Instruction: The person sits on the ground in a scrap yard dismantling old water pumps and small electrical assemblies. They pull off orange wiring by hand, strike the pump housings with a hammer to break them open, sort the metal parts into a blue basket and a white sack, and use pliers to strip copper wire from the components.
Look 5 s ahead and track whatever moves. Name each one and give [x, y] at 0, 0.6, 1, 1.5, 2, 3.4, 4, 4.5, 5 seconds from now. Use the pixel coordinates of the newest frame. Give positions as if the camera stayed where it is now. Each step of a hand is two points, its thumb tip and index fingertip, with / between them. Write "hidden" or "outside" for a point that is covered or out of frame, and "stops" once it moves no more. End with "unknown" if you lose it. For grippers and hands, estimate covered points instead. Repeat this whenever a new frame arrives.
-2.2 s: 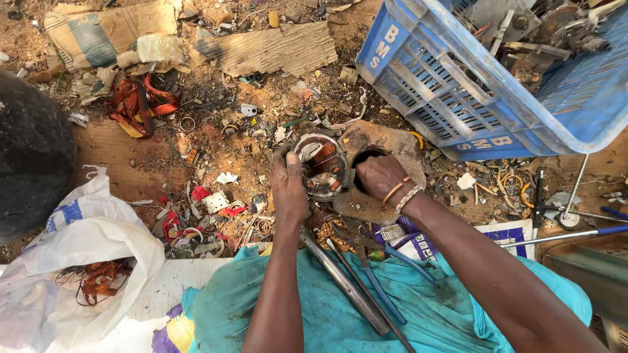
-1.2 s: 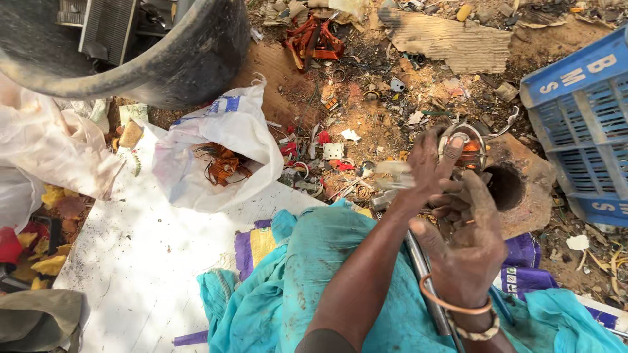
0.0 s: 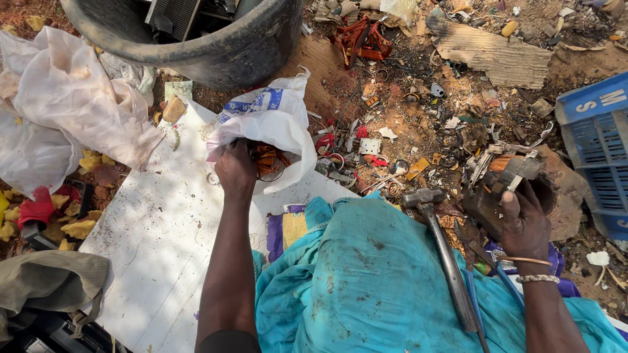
small motor with copper windings: [504, 169] [504, 170] [501, 172] [491, 174] [505, 183] [456, 157] [452, 156] [466, 176] [471, 180]
steel hammer: [442, 245] [442, 245] [442, 245] [442, 245] [442, 245] [443, 242] [451, 248] [603, 277] [581, 242]
left hand: [244, 149]/[247, 138] [234, 161]/[238, 156] [154, 55]/[117, 27] [482, 164]/[463, 145] [489, 193]/[473, 162] [450, 146]/[431, 131] [448, 145]/[433, 122] [469, 173]/[448, 146] [476, 179]/[454, 157]
right hand: [507, 195]/[505, 187] [503, 194]/[503, 188] [501, 194]/[502, 186] [490, 204]/[496, 188] [515, 210]/[508, 201] [429, 283]/[444, 277] [429, 264]/[422, 252] [511, 317]/[559, 299] [507, 291]/[552, 274]

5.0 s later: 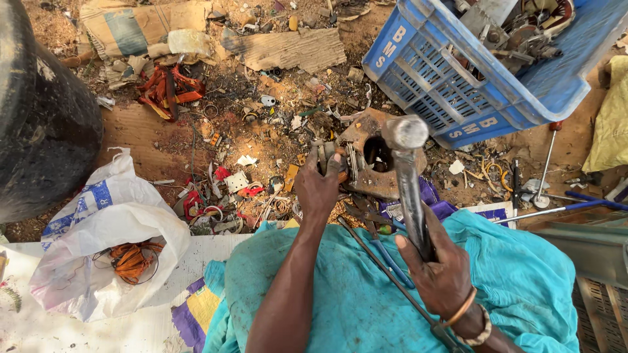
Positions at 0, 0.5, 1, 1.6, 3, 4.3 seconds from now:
small motor with copper windings: [335, 161] [329, 161] [338, 159] [339, 156] [347, 162] [314, 168]
steel hammer: [409, 181] [402, 195] [374, 185] [381, 182] [569, 168] [391, 231]
left hand: [337, 158]/[312, 148] [329, 157]/[306, 144] [339, 167]/[320, 149] [344, 176]/[328, 147] [342, 179]/[326, 151] [311, 167]/[288, 164]
right hand: [397, 243]/[420, 207] [399, 248]/[416, 215] [383, 225]/[390, 213] [383, 219]/[395, 220] [482, 210]/[470, 213] [380, 260]/[379, 271]

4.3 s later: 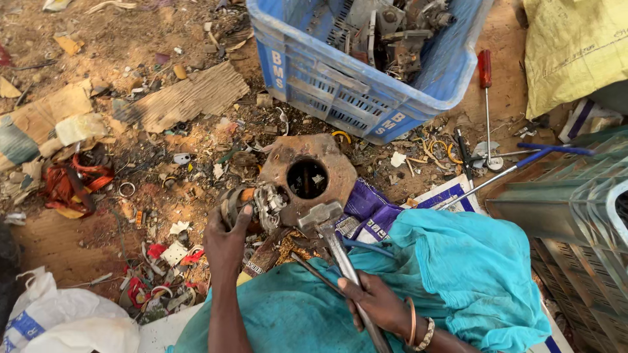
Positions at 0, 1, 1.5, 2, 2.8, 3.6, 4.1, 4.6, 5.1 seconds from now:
small motor with copper windings: [254, 207] [243, 221] [260, 203] [274, 184] [268, 192] [262, 196] [268, 196] stops
steel hammer: [339, 255] [336, 260] [336, 260] [336, 260] [336, 260] [336, 260] [340, 260] [316, 246] [296, 234]
thin metal ring: hidden hidden [377, 171] [408, 184] hidden hidden hidden hidden hidden
left hand: [247, 210]/[228, 211] [222, 216]/[217, 222] [246, 195]/[225, 200] [262, 184]/[250, 181] [255, 189]/[236, 188] [247, 195]/[226, 195] [254, 202]/[257, 198] [268, 215]/[267, 204] [265, 214]/[264, 204]
right hand: [342, 284]/[347, 292] [358, 168]/[354, 157] [385, 180]/[371, 160] [407, 186]/[400, 177] [501, 260]/[520, 239] [556, 302]/[566, 292] [332, 260]/[338, 257] [335, 260]/[344, 222] [320, 244]/[327, 206]

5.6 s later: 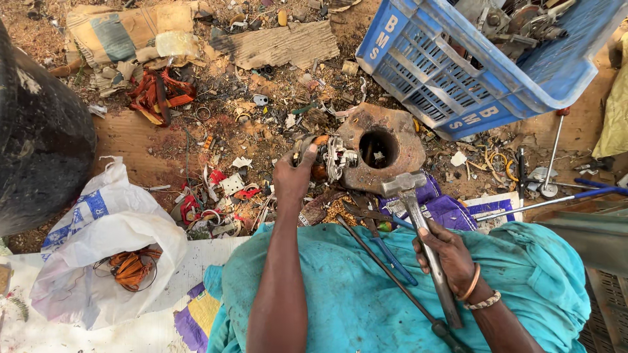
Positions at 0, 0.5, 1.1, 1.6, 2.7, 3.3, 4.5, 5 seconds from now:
small motor with copper windings: [327, 158] [322, 158] [306, 145] [306, 140] [352, 155] [335, 157] [348, 156] [349, 156]
steel hammer: [421, 230] [409, 205] [409, 205] [409, 205] [409, 205] [409, 205] [419, 224] [452, 181]
small silvery metal fragment: hidden [345, 170] [380, 178] [392, 215] hidden hidden hidden hidden
left hand: [315, 149]/[295, 150] [308, 144]/[299, 148] [292, 135]/[282, 141] [286, 133]/[277, 144] [326, 147]/[331, 148] [351, 170]/[306, 143] [362, 185]/[312, 127] [361, 188]/[319, 128]
right hand: [418, 228]/[410, 218] [343, 171]/[350, 152] [384, 177]/[380, 176] [398, 197]/[386, 204] [353, 182]/[367, 154] [338, 199]/[357, 165] [409, 223]/[404, 212] [442, 222]/[467, 175]

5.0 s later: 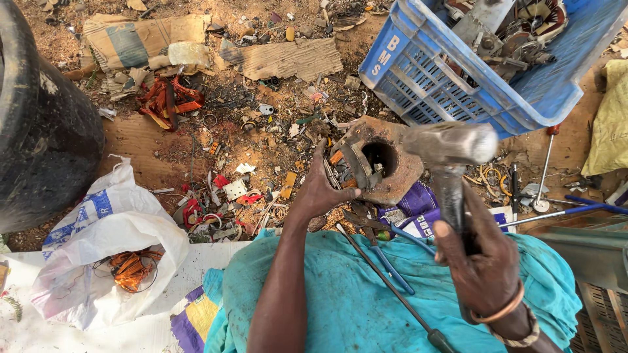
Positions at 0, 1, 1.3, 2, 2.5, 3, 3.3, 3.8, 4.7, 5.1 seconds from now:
small motor with copper windings: [349, 166] [353, 167] [353, 168] [353, 177] [333, 174] [370, 177] [376, 170] stops
steel hammer: [450, 186] [397, 184] [446, 173] [461, 198] [414, 222] stops
rusty metal motor bracket: hidden hidden hidden hidden hidden [270, 152] [275, 144] [296, 143] [309, 145] [276, 146]
left hand: [360, 197]/[321, 138] [362, 204]/[321, 140] [363, 203]/[321, 138] [373, 201]/[346, 141] [324, 162]/[313, 144] [241, 156]/[273, 144] [241, 151]/[265, 133] [275, 146]/[295, 138] [310, 149]/[311, 140] [281, 146]/[279, 139]
right hand: [440, 230]/[464, 185] [408, 214]/[426, 172] [441, 208]/[471, 168] [394, 219]/[416, 188] [356, 201]/[358, 183] [393, 180]/[392, 163] [402, 174]/[410, 156] [305, 173]/[322, 135] [321, 160]/[328, 170] [325, 174]/[331, 173]

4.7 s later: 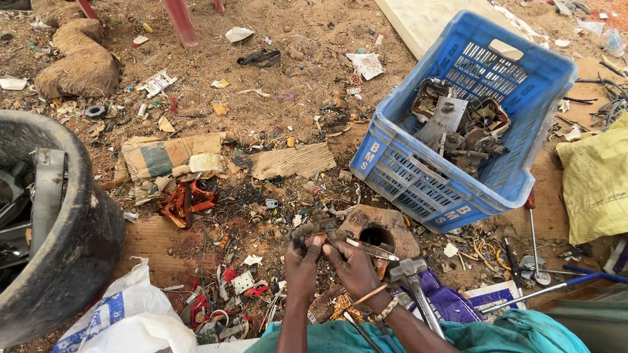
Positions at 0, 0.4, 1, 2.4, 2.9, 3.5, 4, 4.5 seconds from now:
small motor with copper windings: [373, 255] [373, 255] [354, 262] [356, 258] [356, 259] [350, 250] [347, 259] [352, 258]
rusty metal motor bracket: [312, 235] [281, 238] [57, 235] hidden hidden hidden hidden hidden
left hand: [313, 239]/[313, 230] [286, 238]/[284, 231] [223, 262]/[202, 234] [358, 264]/[348, 243] [349, 257]/[347, 245] [335, 257]/[332, 229] [353, 281]/[344, 240] [351, 266]/[338, 235]
right hand: [324, 249]/[331, 257] [329, 263]/[334, 260] [345, 259]/[343, 259] [356, 267]/[363, 246] [356, 260]/[357, 246] [348, 259]/[350, 244] [363, 282]/[361, 255] [387, 288]/[392, 260]

